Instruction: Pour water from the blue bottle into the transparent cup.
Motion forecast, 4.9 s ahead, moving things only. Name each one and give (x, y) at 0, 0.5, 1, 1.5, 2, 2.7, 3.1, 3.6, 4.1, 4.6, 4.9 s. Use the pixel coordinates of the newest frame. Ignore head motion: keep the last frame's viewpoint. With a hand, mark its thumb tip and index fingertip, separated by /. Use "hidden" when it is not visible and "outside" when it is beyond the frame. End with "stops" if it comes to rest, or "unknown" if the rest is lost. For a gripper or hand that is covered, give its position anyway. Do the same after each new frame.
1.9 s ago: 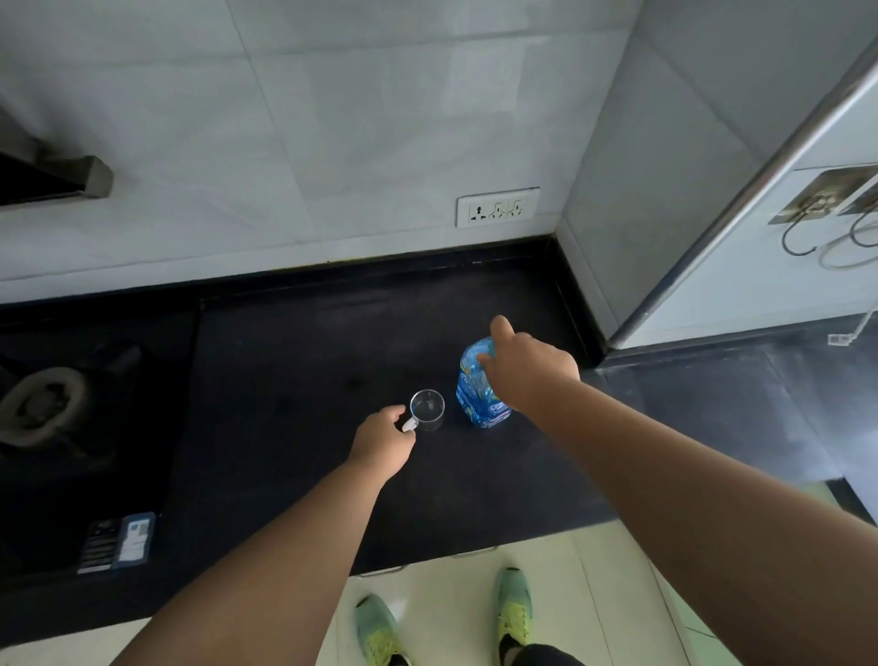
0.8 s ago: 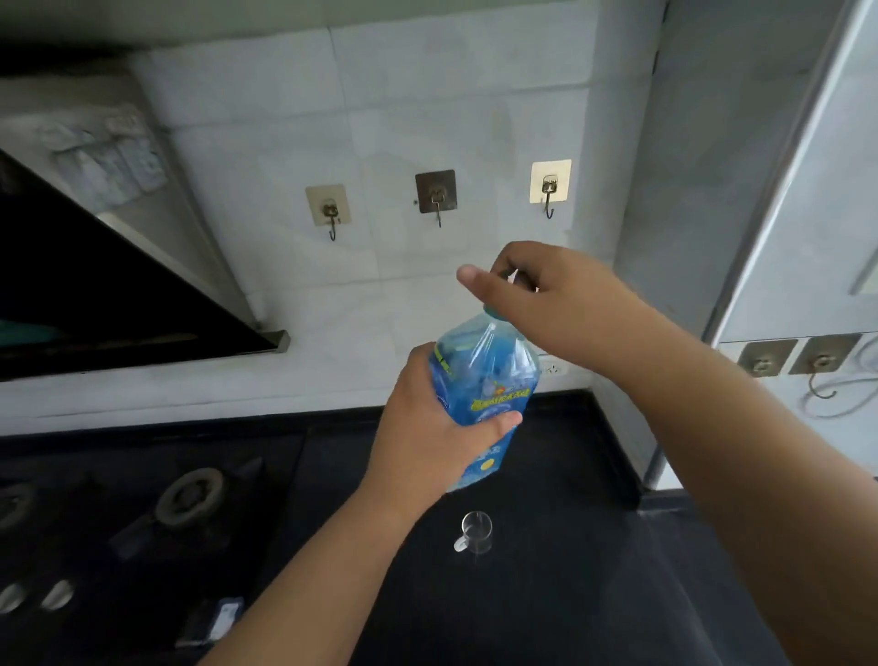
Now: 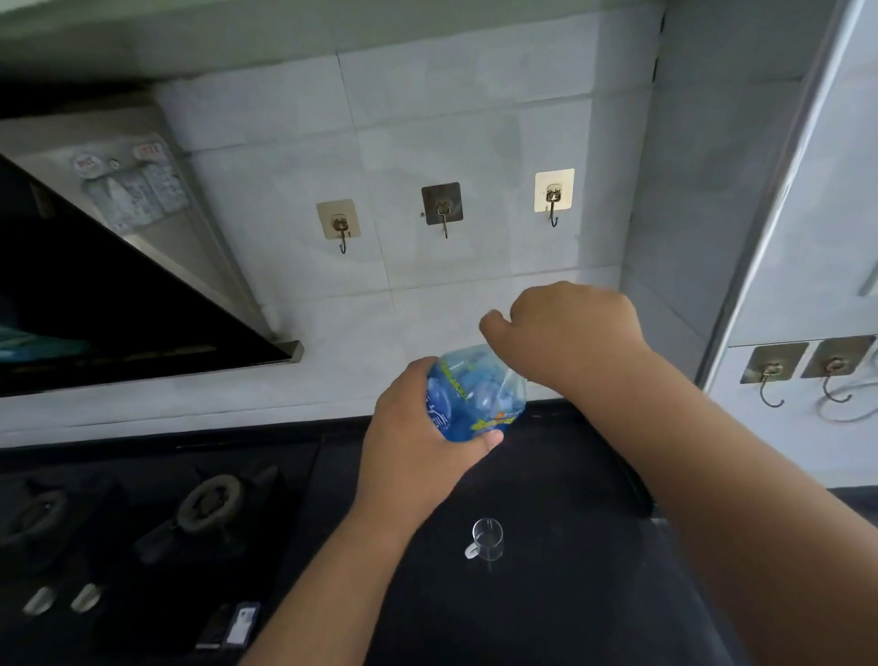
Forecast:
blue plastic bottle: (475, 394) (456, 408) (431, 414) (405, 430) (433, 472) (498, 458) (518, 458) (551, 463) (569, 508) (568, 516) (575, 507)
light blue bottle cap: hidden hidden (483, 342) (448, 366) (495, 413) (570, 513) (559, 440) stops
transparent cup with handle: (487, 538) (487, 538) (487, 538) (487, 538) (487, 538) (487, 538) (487, 538) (487, 538) (487, 538) (490, 537) (495, 503)
left hand: (502, 436)/(465, 374) (484, 444)/(454, 371) (456, 452)/(430, 378) (431, 461)/(405, 396) (449, 509)/(436, 441) (522, 484)/(487, 431) (537, 490)/(506, 437) (557, 493)/(535, 431) (472, 553)/(457, 526) (479, 556)/(481, 562) (483, 518)/(492, 531)
right hand: (503, 298)/(540, 338) (484, 309)/(538, 347) (446, 332)/(503, 358) (454, 383)/(431, 378) (509, 434)/(494, 412) (560, 526)/(564, 507) (573, 513)/(575, 480) (546, 503)/(555, 443) (560, 535)/(581, 490) (561, 550)/(585, 497) (562, 528)/(587, 487)

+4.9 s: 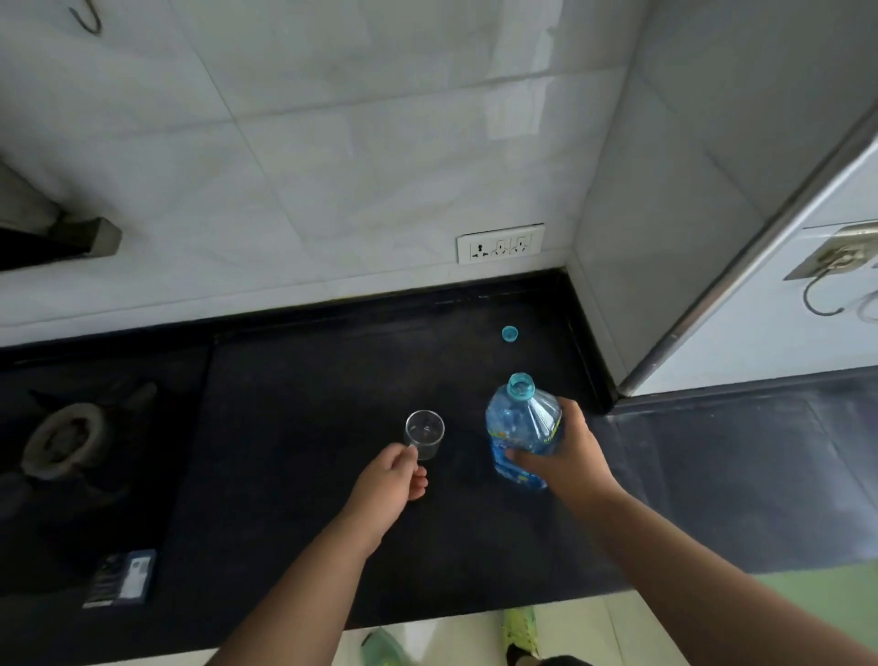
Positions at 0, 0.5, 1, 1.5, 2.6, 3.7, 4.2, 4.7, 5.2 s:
blue plastic bottle: (523, 433) (579, 269) (537, 214) (531, 205) (543, 176) (561, 177) (514, 249) (496, 400) (491, 441)
transparent cup with handle: (424, 433) (405, 305) (263, 270) (197, 316) (177, 336) (202, 339) (283, 321) (359, 365) (393, 409)
left hand: (410, 449)/(422, 461) (375, 310)/(353, 374) (226, 268)/(153, 364) (169, 305)/(75, 408) (149, 318)/(85, 408) (179, 330)/(128, 412) (252, 326)/(192, 383) (336, 384)/(324, 430) (380, 427)/(389, 455)
right hand: (505, 460)/(539, 405) (531, 325)/(613, 224) (521, 298)/(552, 105) (505, 295)/(500, 73) (505, 257)/(457, 59) (533, 259)/(476, 72) (499, 322)/(523, 172) (480, 430)/(525, 363) (486, 469)/(517, 418)

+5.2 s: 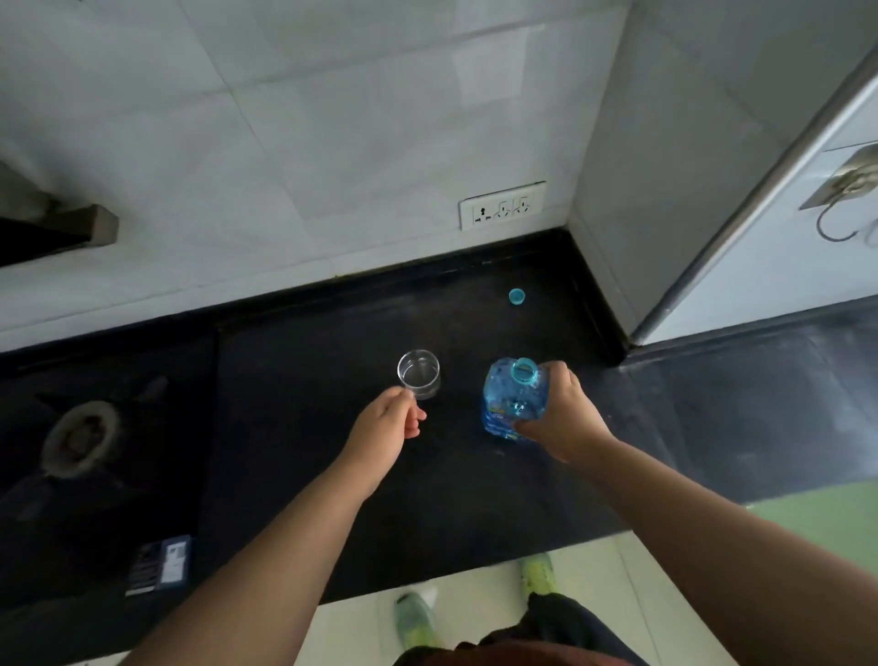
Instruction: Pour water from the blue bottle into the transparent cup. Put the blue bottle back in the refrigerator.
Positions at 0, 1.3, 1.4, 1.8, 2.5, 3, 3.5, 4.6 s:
blue plastic bottle: (514, 398) (501, 410) (496, 418) (488, 414) (485, 414) (495, 417) (484, 409) (213, 505)
light blue bottle cap: (516, 295) (516, 295) (516, 295) (516, 295) (527, 340) (532, 375) (542, 287) (190, 535)
transparent cup with handle: (418, 373) (440, 400) stops
left hand: (406, 393)/(418, 420) (487, 446)/(465, 372) (501, 455)/(482, 382) (498, 445)/(469, 390) (497, 444)/(462, 391) (512, 447)/(474, 400) (520, 443)/(459, 358) (272, 571)/(200, 481)
right hand: (512, 425)/(537, 373) (512, 445)/(509, 374) (515, 454)/(495, 378) (530, 353)/(523, 327) (526, 354)/(523, 328) (521, 382)/(527, 373) (545, 305)/(552, 267) (173, 523)/(256, 402)

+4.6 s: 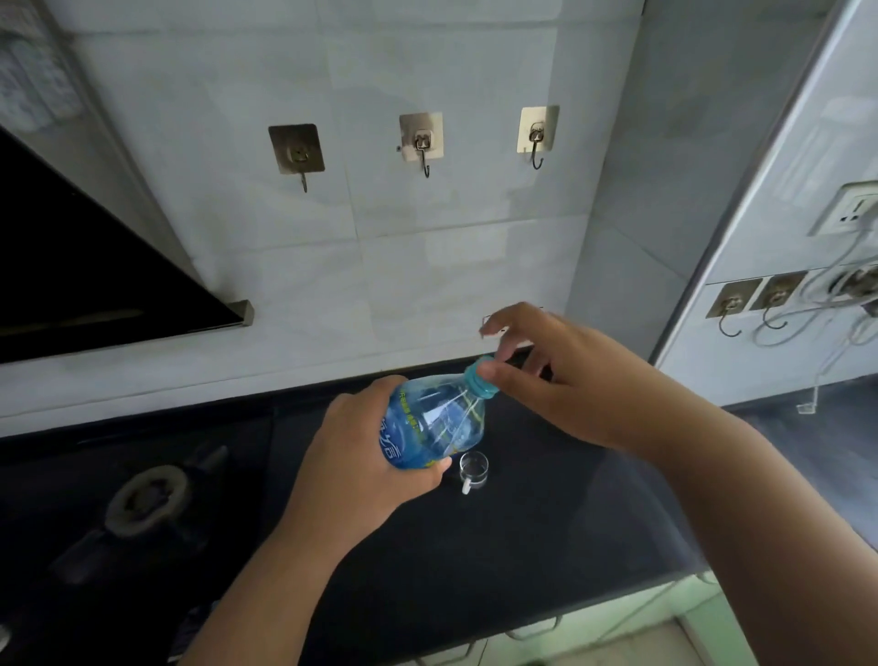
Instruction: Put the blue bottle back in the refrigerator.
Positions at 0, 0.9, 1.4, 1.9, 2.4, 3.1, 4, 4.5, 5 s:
blue plastic bottle: (427, 422) (429, 429) (431, 419) (422, 404) (424, 414) (435, 376) outside hidden hidden
light blue bottle cap: (484, 373) hidden hidden hidden hidden (429, 280) outside hidden hidden
left hand: (452, 468)/(426, 403) (449, 480)/(422, 399) (449, 468)/(422, 394) (429, 451)/(403, 380) (436, 460)/(405, 390) (440, 404)/(405, 333) outside unknown
right hand: (481, 366)/(485, 344) (473, 362)/(498, 380) (470, 343)/(502, 375) (491, 335)/(493, 362) (477, 347)/(505, 391) (471, 452)/(449, 399) outside/(363, 635) unknown

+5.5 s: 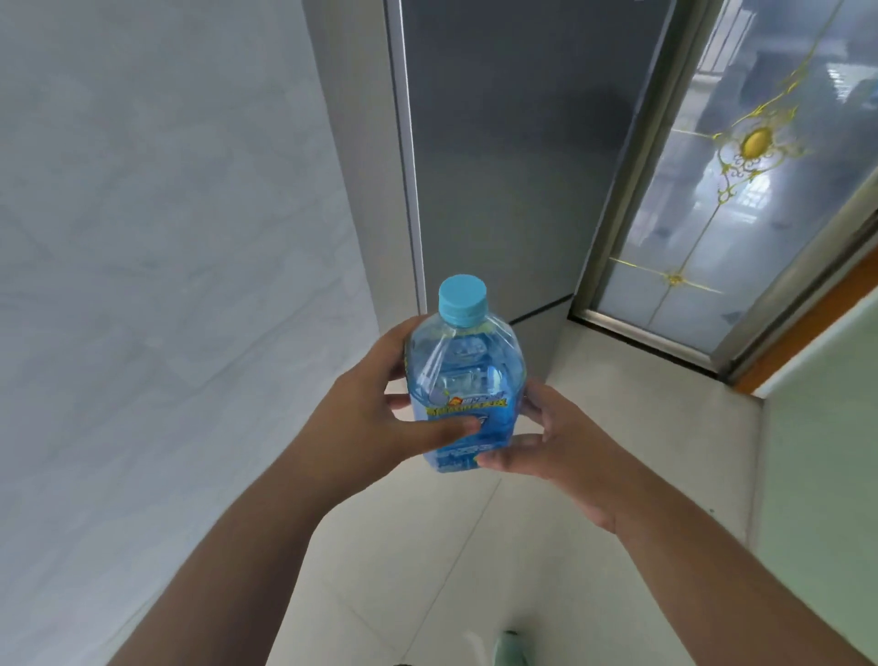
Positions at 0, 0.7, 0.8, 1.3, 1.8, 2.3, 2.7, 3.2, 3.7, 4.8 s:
blue plastic bottle: (465, 382) (326, 137) (319, 127) (338, 134) (351, 136) (425, 157) (487, 168) (578, 144) (664, 129) (634, 209)
light blue bottle cap: (462, 298) (345, 98) (334, 87) (363, 101) (381, 109) (459, 127) (528, 133) (630, 105) (704, 90) (600, 187)
gray refrigerator door: (521, 158) (521, 158) (521, 158) (533, 83) (534, 94) (646, 114) (704, 144) (737, 137) (749, 112) (759, 95)
left hand: (477, 427)/(447, 318) (335, 167)/(318, 114) (329, 158)/(311, 107) (348, 159)/(335, 113) (355, 159)/(355, 119) (425, 184)/(431, 140) (479, 193)/(499, 151) (575, 173)/(589, 118) (654, 159)/(666, 105) (602, 174)/(603, 181)
right hand: (477, 462)/(483, 390) (357, 215)/(362, 181) (360, 204)/(360, 159) (405, 205)/(407, 191) (413, 212)/(417, 197) (463, 206)/(479, 183) (596, 205)/(610, 207) (755, 218)/(752, 228) (780, 201)/(794, 181) (636, 244)/(676, 219)

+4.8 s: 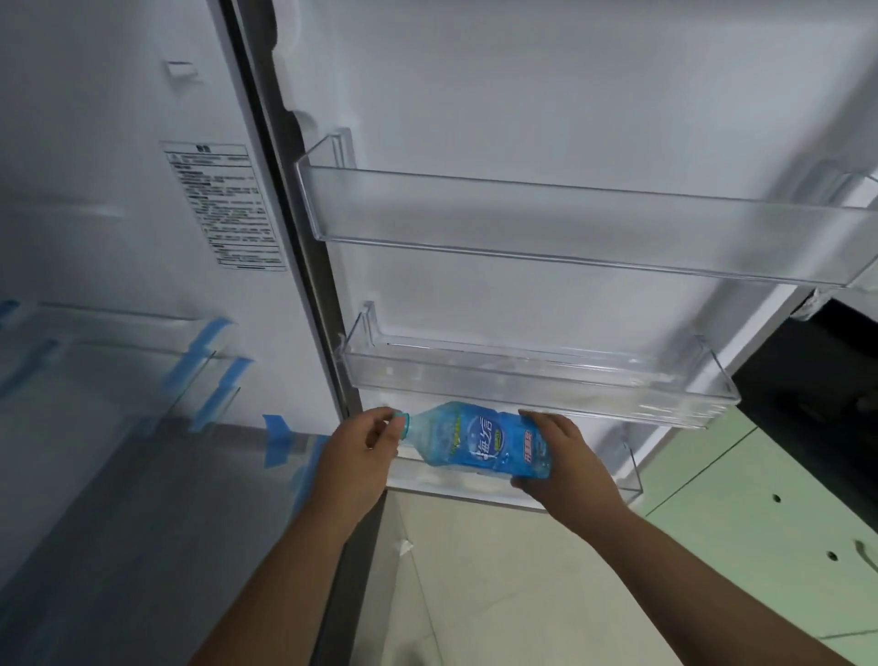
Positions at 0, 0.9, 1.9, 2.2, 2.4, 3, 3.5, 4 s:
blue plastic bottle: (476, 439) (469, 449) (465, 458) stops
light blue bottle cap: (399, 424) hidden (404, 445) (404, 445) (404, 445) (404, 445) (404, 445) hidden
gray refrigerator door: (542, 254) (542, 254) (539, 267) (529, 265) (539, 263) (571, 305) (630, 382) (659, 507)
left hand: (398, 417)/(396, 414) (422, 444)/(399, 441) (665, 477)/(699, 448) (690, 472)/(689, 410) (709, 430)/(716, 369) (747, 478)/(696, 430) (703, 587)/(655, 526) outside
right hand: (511, 481)/(523, 415) (505, 477)/(506, 431) (652, 472)/(640, 459) (760, 430)/(766, 411) (797, 403)/(813, 368) (851, 414)/outside outside outside

